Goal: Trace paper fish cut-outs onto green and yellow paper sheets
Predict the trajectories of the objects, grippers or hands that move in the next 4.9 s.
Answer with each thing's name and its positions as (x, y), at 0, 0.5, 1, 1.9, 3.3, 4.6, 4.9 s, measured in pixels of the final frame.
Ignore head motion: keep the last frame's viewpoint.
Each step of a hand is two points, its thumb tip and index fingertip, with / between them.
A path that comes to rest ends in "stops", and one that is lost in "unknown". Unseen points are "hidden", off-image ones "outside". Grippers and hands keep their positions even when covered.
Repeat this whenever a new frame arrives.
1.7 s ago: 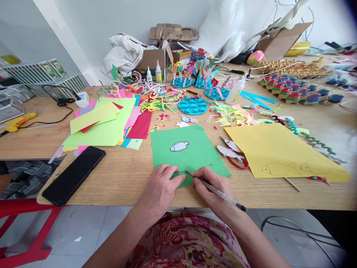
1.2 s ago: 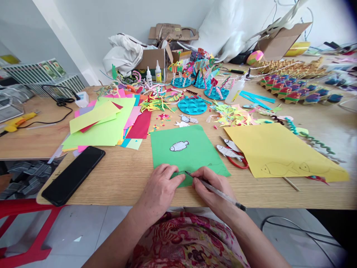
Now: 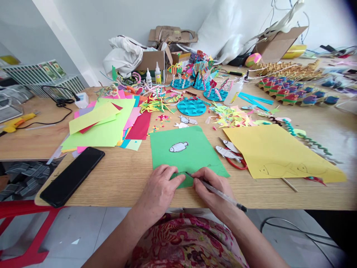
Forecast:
clear pen with black ends: (216, 191) (216, 191) (216, 191) (217, 191) (230, 194) (218, 206) (218, 205)
left hand: (176, 180)/(184, 177) (177, 180)/(185, 177) (177, 180)/(185, 177) (176, 180)/(185, 177) (175, 180)/(185, 176) (177, 185)/(180, 183) (177, 186)/(180, 183)
right hand: (196, 179)/(193, 181) (196, 179)/(193, 181) (196, 179)/(193, 181) (196, 179)/(193, 182) (206, 178)/(203, 179) (194, 193)/(192, 197) (193, 193)/(191, 197)

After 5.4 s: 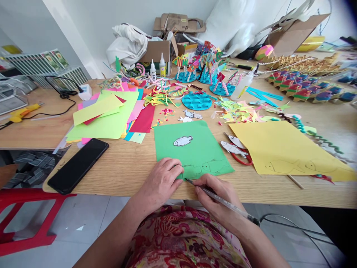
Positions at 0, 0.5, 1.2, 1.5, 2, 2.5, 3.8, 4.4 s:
clear pen with black ends: (223, 201) (226, 201) (230, 201) (230, 201) (227, 201) (222, 199) (223, 200) (225, 201)

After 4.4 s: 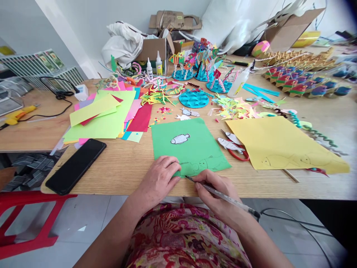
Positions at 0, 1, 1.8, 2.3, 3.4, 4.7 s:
clear pen with black ends: (222, 196) (224, 195) (224, 195) (224, 195) (226, 195) (260, 239)
left hand: (178, 176)/(182, 174) (178, 176)/(182, 174) (177, 176)/(181, 174) (177, 175)/(182, 173) (177, 176)/(181, 174) (161, 175)/(167, 171)
right hand: (198, 184)/(196, 186) (200, 183)/(197, 185) (200, 182)/(198, 185) (201, 183)/(198, 185) (202, 182)/(200, 185) (235, 216)/(234, 223)

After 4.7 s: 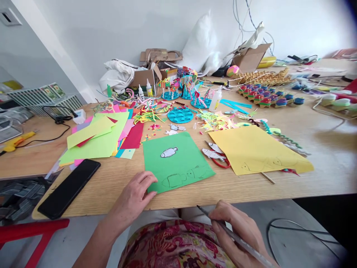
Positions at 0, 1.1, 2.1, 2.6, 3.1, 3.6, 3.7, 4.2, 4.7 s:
clear pen with black ends: (238, 240) (195, 201) (192, 201) stops
left hand: (152, 188)/(158, 184) (159, 189)/(167, 188) stops
right hand: (217, 220)/(215, 228) (178, 189)/(175, 193) stops

